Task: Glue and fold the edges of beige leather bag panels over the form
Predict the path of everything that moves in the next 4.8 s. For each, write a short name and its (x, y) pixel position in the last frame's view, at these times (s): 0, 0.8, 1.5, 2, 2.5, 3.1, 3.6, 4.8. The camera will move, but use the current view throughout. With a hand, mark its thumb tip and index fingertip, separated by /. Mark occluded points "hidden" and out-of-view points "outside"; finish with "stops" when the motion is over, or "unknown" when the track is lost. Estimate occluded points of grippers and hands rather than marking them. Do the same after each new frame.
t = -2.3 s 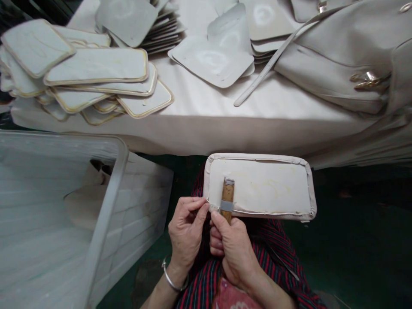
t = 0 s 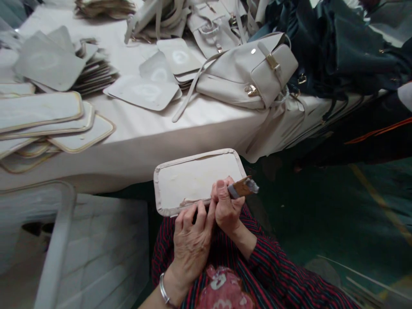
wooden-handled tool with grey tape: hidden (218, 118) (278, 171) (265, 181) (232, 146) (159, 102) hidden (245, 144)
beige leather panel with oval patches: (142, 92) (142, 92) (142, 92) (142, 92) (142, 92) (133, 100) (175, 148) (208, 182)
left hand: (207, 221)/(214, 204) (225, 193)/(202, 158) (210, 213)/(217, 198) (216, 216)/(225, 200) (190, 150)/(192, 153) (110, 82)/(126, 94) (127, 145)/(130, 138) (159, 167)/(158, 168)

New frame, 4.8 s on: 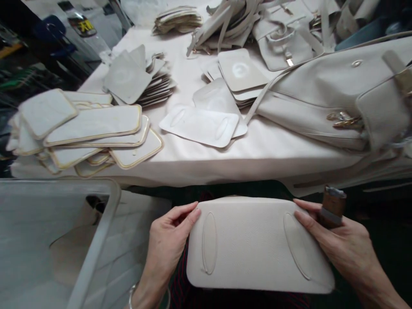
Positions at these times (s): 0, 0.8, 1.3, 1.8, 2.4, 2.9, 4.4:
wooden-handled tool with grey tape: (332, 209) (327, 211) (333, 208) (337, 210) (336, 226) (320, 211) outside
beige leather panel with oval patches: (257, 245) (250, 242) (242, 243) (243, 244) (246, 241) (263, 246) (234, 263)
right hand: (299, 214)/(298, 205) (307, 213)/(299, 204) (313, 220)/(304, 210) (314, 229)/(320, 223) (313, 239)/(330, 249) (306, 216)/(302, 209) (246, 250)/(257, 277)

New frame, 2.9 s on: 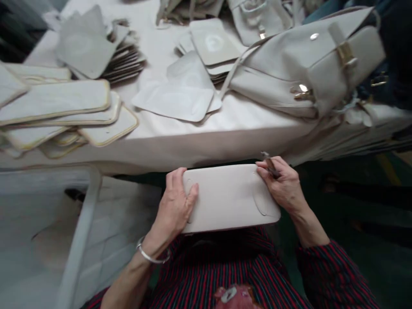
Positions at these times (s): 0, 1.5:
wooden-handled tool with grey tape: (270, 166) (267, 203)
beige leather panel with oval patches: (229, 197) (200, 207)
right hand: (261, 171)/(259, 167) (200, 184)/(213, 207)

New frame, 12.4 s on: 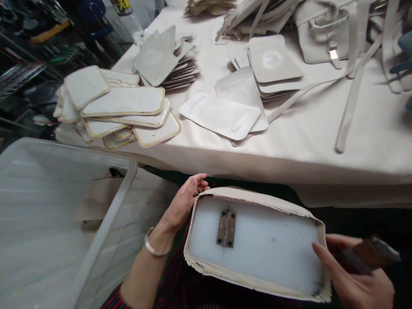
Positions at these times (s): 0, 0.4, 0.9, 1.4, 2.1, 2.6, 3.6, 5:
wooden-handled tool with grey tape: (370, 256) (333, 217) (327, 210) (332, 217) (330, 214) (336, 216) (375, 284) outside
box form wrapped in beige leather: (256, 245) (252, 236) (251, 243) (254, 243) (256, 245) (257, 243) (246, 250) (252, 242)
left hand: (211, 192)/(210, 180) (206, 187)/(208, 188) (227, 191)/(227, 190) (206, 192)/(205, 192) (220, 194)/(215, 196) (221, 198)/(225, 195) (189, 239)/(191, 233) (192, 247)/(188, 243)
right hand: (313, 243)/(320, 235) (309, 217)/(306, 210) (310, 211)/(311, 222) (310, 213)/(309, 221) (309, 211)/(308, 220) (311, 219)/(310, 219) (340, 270)/(329, 271) (329, 296)/(324, 286)

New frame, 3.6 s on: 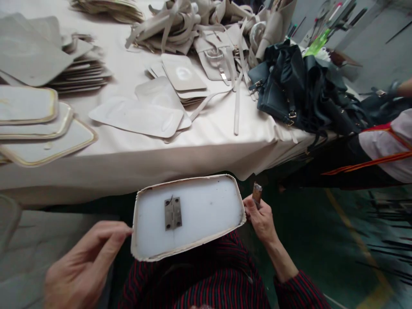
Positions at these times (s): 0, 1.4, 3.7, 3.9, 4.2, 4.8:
wooden-handled tool with grey tape: (257, 196) (260, 215) (71, 81) (182, 115) (255, 163) (231, 164)
box form wrapped in beige leather: (189, 216) (196, 211) (127, 187) (127, 187) (156, 221) (193, 180)
white panel with yellow glued edges: (24, 104) (24, 104) outside (136, 135) (231, 205) (207, 209)
left hand: (129, 234)/(133, 230) (137, 242)/(134, 246) (33, 121)/(43, 111) (110, 165)/(123, 160) (134, 230)/(129, 222) (133, 238)/(134, 223)
right hand: (244, 198)/(242, 203) (243, 216)/(244, 215) outside/(34, 73) (155, 123)/(165, 120) (241, 183)/(241, 180) (219, 189)/(220, 182)

